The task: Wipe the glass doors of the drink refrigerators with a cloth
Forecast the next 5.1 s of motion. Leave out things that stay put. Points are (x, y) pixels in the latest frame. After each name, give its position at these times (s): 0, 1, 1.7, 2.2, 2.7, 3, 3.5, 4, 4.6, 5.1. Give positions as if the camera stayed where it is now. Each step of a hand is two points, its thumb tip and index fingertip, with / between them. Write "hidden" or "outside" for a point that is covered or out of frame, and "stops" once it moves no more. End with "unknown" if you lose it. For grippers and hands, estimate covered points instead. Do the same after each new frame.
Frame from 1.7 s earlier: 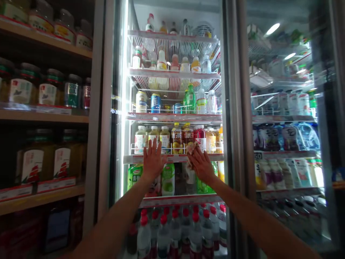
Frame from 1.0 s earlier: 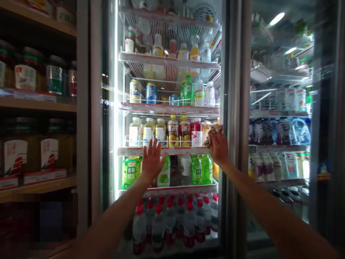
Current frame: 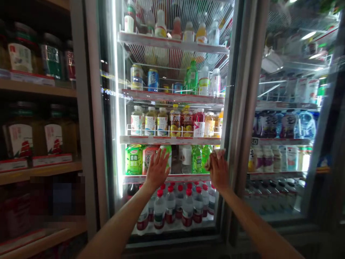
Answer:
beige cleaning cloth: (215, 158) (183, 156) (167, 162) (150, 165) (136, 168) (124, 150) (143, 162) (162, 164) (188, 175) (212, 175)
left hand: (170, 166)/(169, 153) (153, 172)/(153, 160) (141, 174)/(140, 161) (125, 174)/(124, 160) (114, 176)/(114, 161) (105, 178)/(105, 162) (108, 186)/(110, 170) (133, 184)/(134, 169) (164, 185)/(165, 170) (179, 183)/(181, 169)
right hand: (211, 167)/(211, 155) (183, 168)/(179, 158) (166, 172)/(160, 163) (153, 175)/(145, 167) (139, 176)/(130, 169) (128, 165)/(119, 157) (143, 178)/(135, 171) (164, 176)/(157, 168) (187, 183)/(184, 173) (208, 182)/(206, 170)

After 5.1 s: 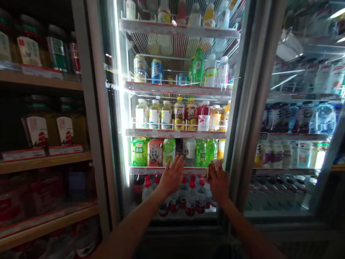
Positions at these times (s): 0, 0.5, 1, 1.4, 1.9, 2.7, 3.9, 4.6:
beige cleaning cloth: (215, 168) (224, 166) (209, 147) (207, 137) (201, 131) (207, 116) (174, 111) (134, 121)
left hand: (182, 175)/(185, 162) (182, 175)/(184, 162) (173, 160)/(175, 147) (165, 154)/(165, 142) (161, 146)/(160, 134) unknown
right hand: (211, 176)/(209, 164) (218, 173)/(220, 161) (208, 153)/(206, 142) (204, 147)/(202, 137) (199, 141)/(197, 130) (200, 127)/(199, 116) (171, 123)/(166, 114) (138, 129)/(130, 124)

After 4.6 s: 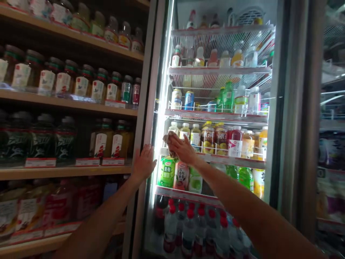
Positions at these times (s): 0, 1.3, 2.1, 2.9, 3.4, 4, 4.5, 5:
beige cleaning cloth: (172, 142) (212, 136) (265, 133) (260, 201) (246, 213) (220, 196) (199, 193) (177, 183)
left hand: (155, 159)/(154, 147) (178, 150)/(177, 137) (194, 150)/(191, 137) (196, 182)/(196, 167) (197, 202)/(200, 186) (188, 210)/(190, 193) (171, 208)/(174, 193) (154, 206)/(156, 190)
right hand: (174, 149)/(168, 144) (210, 146)/(204, 137) (259, 144)/(257, 132) (253, 204)/(252, 189) (242, 219)/(237, 202) (222, 209)/(214, 198) (201, 207)/(194, 198) (180, 198)/(174, 190)

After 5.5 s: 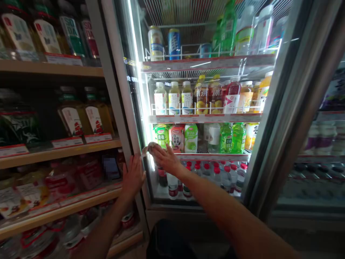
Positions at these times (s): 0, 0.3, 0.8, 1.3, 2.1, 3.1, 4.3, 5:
beige cleaning cloth: (151, 150) (153, 168) (175, 148) (185, 148) (148, 123) (186, 131) (169, 118) (170, 109)
left hand: (143, 171)/(141, 157) (140, 171)/(138, 157) (150, 165)/(149, 151) (185, 160)/(183, 143) (157, 127)/(149, 116) (189, 139)/(195, 134) (176, 125)/(179, 118) (178, 115)/(181, 108)
right hand: (157, 164)/(150, 158) (158, 172)/(150, 168) (178, 153)/(172, 148) (189, 154)/(184, 150) (229, 125)/(229, 113) (232, 128)/(233, 116) (232, 129)/(235, 116) (231, 129)/(235, 116)

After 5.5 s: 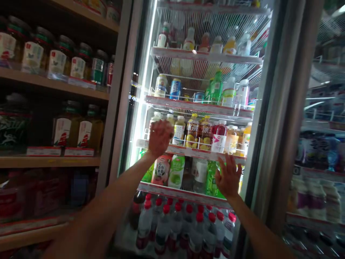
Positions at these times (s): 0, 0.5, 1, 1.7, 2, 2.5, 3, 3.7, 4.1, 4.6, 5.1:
beige cleaning cloth: (163, 129) (166, 127) (175, 130) (165, 121) (181, 129) (176, 140) (163, 146) (138, 146) (148, 155) (144, 157) (140, 141)
left hand: (170, 136)/(173, 129) (174, 135)/(177, 127) (180, 139)/(185, 132) (178, 127)/(180, 119) (184, 136)/(189, 130) (180, 148)/(185, 143) (167, 155)/(172, 148) (150, 152)/(152, 144) (155, 165)/(161, 157) (152, 165)/(157, 157) (152, 149)/(154, 140)

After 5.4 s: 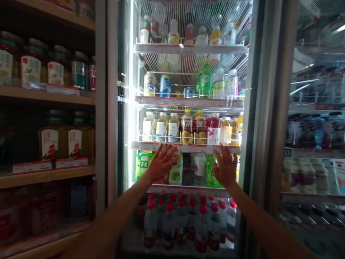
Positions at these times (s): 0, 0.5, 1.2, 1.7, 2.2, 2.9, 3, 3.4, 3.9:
beige cleaning cloth: (170, 154) (166, 140) (148, 124) (155, 123) (156, 120) (188, 136) (191, 137) (188, 134) (188, 135)
left hand: (170, 159)/(177, 154) (167, 147)/(172, 136) (159, 131)/(158, 119) (165, 131)/(164, 119) (168, 129)/(167, 117) (185, 142)/(191, 133) (186, 143)/(193, 134) (185, 141)/(192, 131) (187, 140)/(189, 126)
right hand: (213, 161)/(214, 148) (213, 161)/(214, 148) (213, 161)/(214, 148) (213, 161)/(214, 148) (213, 160)/(214, 148) (214, 160)/(214, 148) (214, 160)/(214, 148) (214, 160)/(214, 148) (209, 155)/(208, 141)

